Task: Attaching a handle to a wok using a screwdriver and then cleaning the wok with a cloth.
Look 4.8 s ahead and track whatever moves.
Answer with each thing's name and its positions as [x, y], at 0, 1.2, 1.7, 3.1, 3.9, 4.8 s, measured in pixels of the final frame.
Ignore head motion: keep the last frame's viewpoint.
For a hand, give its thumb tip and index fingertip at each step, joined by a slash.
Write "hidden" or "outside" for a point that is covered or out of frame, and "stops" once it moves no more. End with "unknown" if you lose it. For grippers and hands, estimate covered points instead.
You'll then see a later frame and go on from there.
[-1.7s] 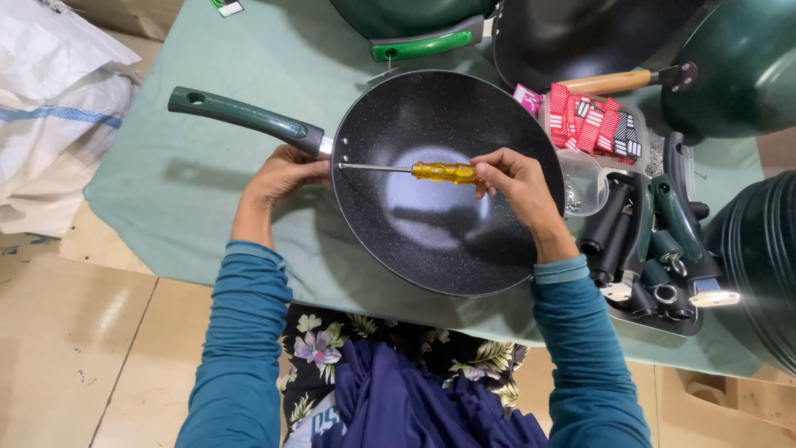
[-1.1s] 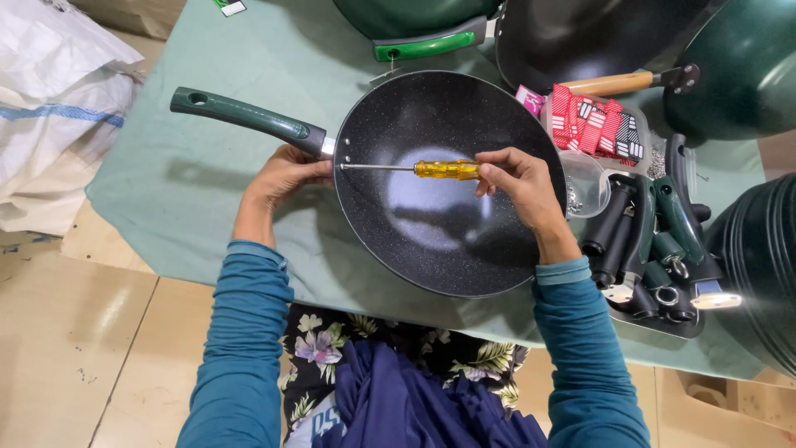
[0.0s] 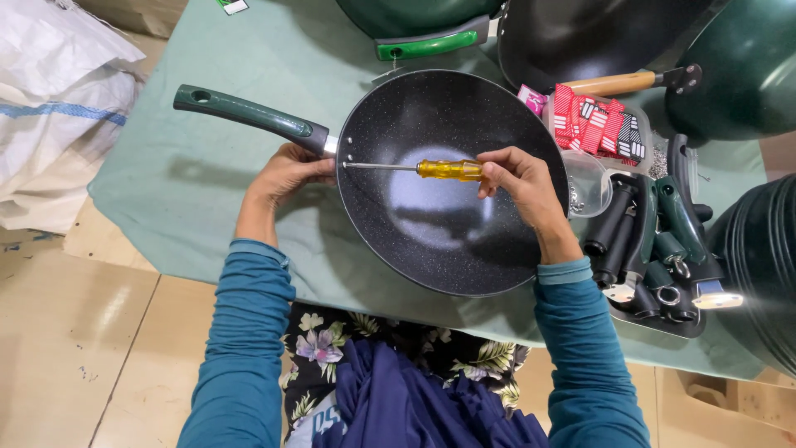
right hand: [481, 167]/[478, 157] [477, 185]/[477, 167] [477, 185]/[476, 168] [482, 169]/[483, 154] stops

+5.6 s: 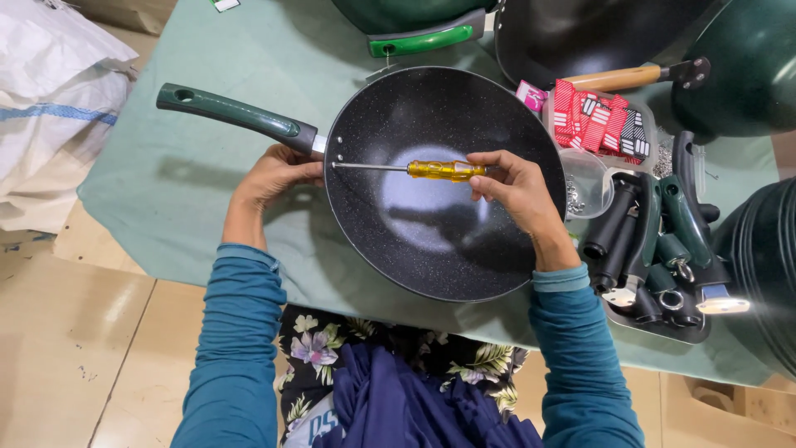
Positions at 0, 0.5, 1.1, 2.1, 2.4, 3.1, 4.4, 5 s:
yellow-handled screwdriver: [414, 169] [414, 169] [415, 168] [415, 170] [416, 168] [417, 171] [654, 376] [570, 309]
left hand: [331, 170]/[328, 160] [332, 171]/[328, 161] [335, 172]/[328, 164] [329, 167]/[324, 161] [329, 169]/[323, 161] [331, 172]/[323, 165] [561, 353]/[574, 336] [542, 304]/[545, 275]
right hand: [470, 183]/[471, 159] [472, 172]/[471, 161] [476, 171]/[474, 154] [479, 168]/[475, 152] [477, 168]/[475, 149] [472, 166]/[468, 153] [673, 435]/[689, 427] [530, 334]/[552, 331]

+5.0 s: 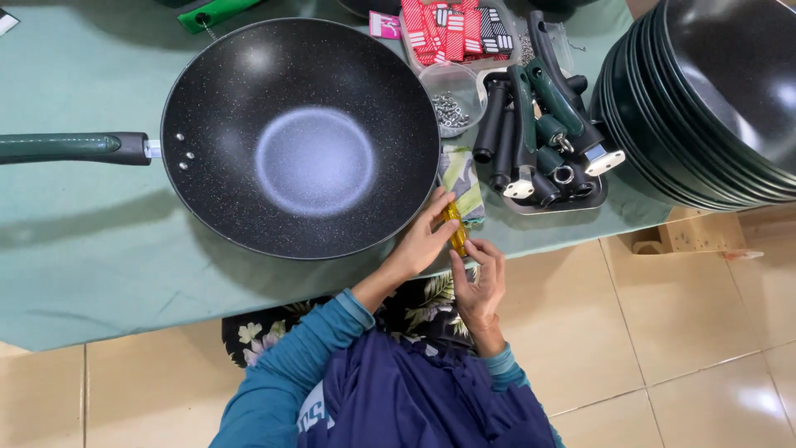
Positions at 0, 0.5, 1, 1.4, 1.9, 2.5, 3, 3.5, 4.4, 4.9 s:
black speckled wok with dark green handle: [301, 138] [301, 138] [301, 138] [315, 142] [314, 152] [278, 208] [273, 211] [264, 236] [260, 262] [246, 263]
yellow-handled screwdriver: [449, 214] [444, 196] [427, 197] stops
left hand: [457, 222]/[454, 194] [462, 222]/[462, 191] [357, 255]/[371, 234] [194, 225]/[180, 201] [209, 229]/[162, 200] [167, 274]/[115, 241] [159, 291]/[109, 256] [130, 317]/[86, 285] [133, 344]/[90, 305] [85, 307]/[62, 269]
right hand: [452, 252]/[468, 242] [449, 243]/[456, 233] [449, 200]/[454, 189] [404, 75]/[408, 50] [402, 73]/[396, 61] [405, 207]/[412, 163] [405, 201]/[415, 162] [384, 210]/[372, 179] [391, 246]/[400, 202] [364, 215]/[351, 176]

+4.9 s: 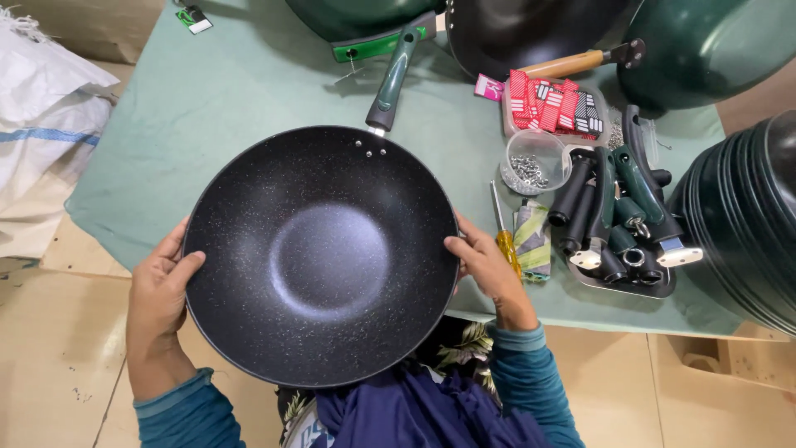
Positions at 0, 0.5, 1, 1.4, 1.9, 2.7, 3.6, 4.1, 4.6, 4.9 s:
black speckled wok with dark green handle: [321, 256] [309, 239] [328, 164] [327, 148] [329, 144] [338, 140] stops
left hand: [200, 253]/[192, 217] [185, 219]/[185, 192] [294, 241]/[242, 207] [259, 185]/[237, 161] [230, 181]/[192, 170] [626, 157]/[639, 168] [622, 181]/[620, 185] [609, 172]/[614, 174] [577, 129]/[584, 126] [531, 161]/[531, 144]
right hand: [445, 242]/[440, 205] [410, 303]/[420, 254] [402, 250]/[429, 217] [546, 192]/[524, 181] [557, 175]/[529, 165] [693, 168]/[679, 161] [628, 188]/[625, 194] [645, 171]/[636, 169] [618, 128]/[602, 122] [539, 161]/[568, 153]

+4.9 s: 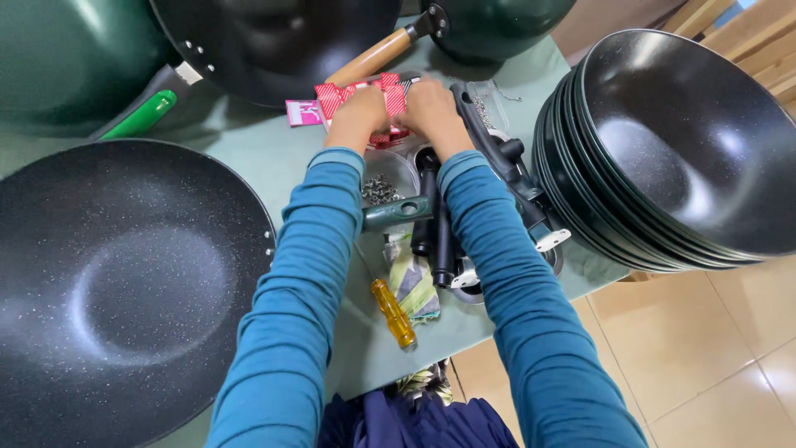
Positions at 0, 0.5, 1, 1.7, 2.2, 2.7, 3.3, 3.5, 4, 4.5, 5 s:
black speckled wok with dark green handle: [118, 294] [118, 294] [105, 294] [114, 308] stops
red and white striped tag: hidden hidden [389, 94] [419, 118] [412, 301] [388, 318] [400, 342] [385, 337] [397, 341] [395, 338] [407, 328]
small metal ball chain: hidden hidden hidden hidden hidden [420, 294] [410, 310] [405, 303] [407, 305] hidden hidden
left hand: [382, 130]/[373, 108] [379, 127]/[376, 122] [357, 234]/[375, 196] [358, 256]/[373, 220] [405, 323]/[396, 291] [383, 306]/[390, 289] [399, 318]/[412, 310] [386, 311]/[396, 295] [402, 312]/[405, 302] [395, 307]/[403, 303] [400, 316]/[391, 300]
right hand: [391, 123]/[416, 97] [391, 118]/[416, 97] [390, 119]/[415, 106] [434, 118]/[438, 130] [425, 301]/[428, 303] [426, 300]/[419, 277] [422, 309]/[418, 272] [426, 303]/[422, 269] [422, 302]/[420, 278] [405, 315]/[404, 307] [412, 300]/[408, 297]

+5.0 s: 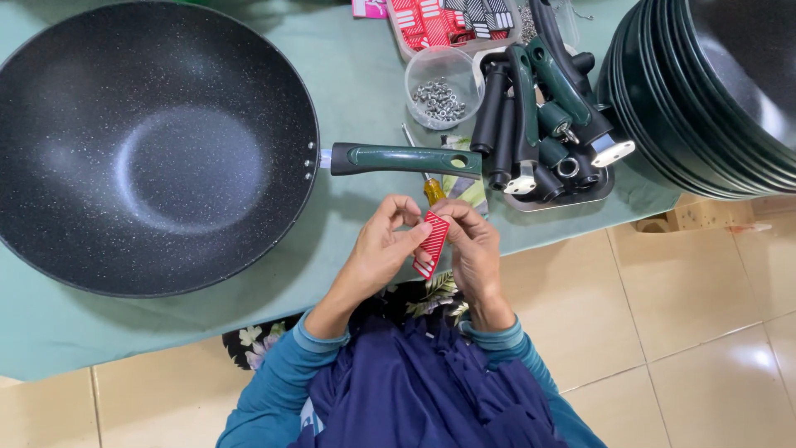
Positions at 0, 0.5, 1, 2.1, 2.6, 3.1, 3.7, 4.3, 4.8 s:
red and white striped tag: [430, 245] [428, 241] [429, 234] [434, 241] [435, 186] [445, 208] [439, 219] stops
left hand: [427, 228]/[420, 213] [428, 225]/[431, 214] [434, 223]/[436, 210] [444, 223]/[446, 223] [430, 192]/[427, 188] [444, 200]/[439, 197] [443, 206]/[438, 207] stops
right hand: [442, 217]/[438, 216] [443, 218]/[438, 214] [440, 219]/[439, 214] [443, 226]/[445, 219] [452, 208]/[449, 204] [456, 177]/[462, 171] [454, 177]/[447, 167] [458, 165]/[453, 158] [451, 176]/[461, 138]

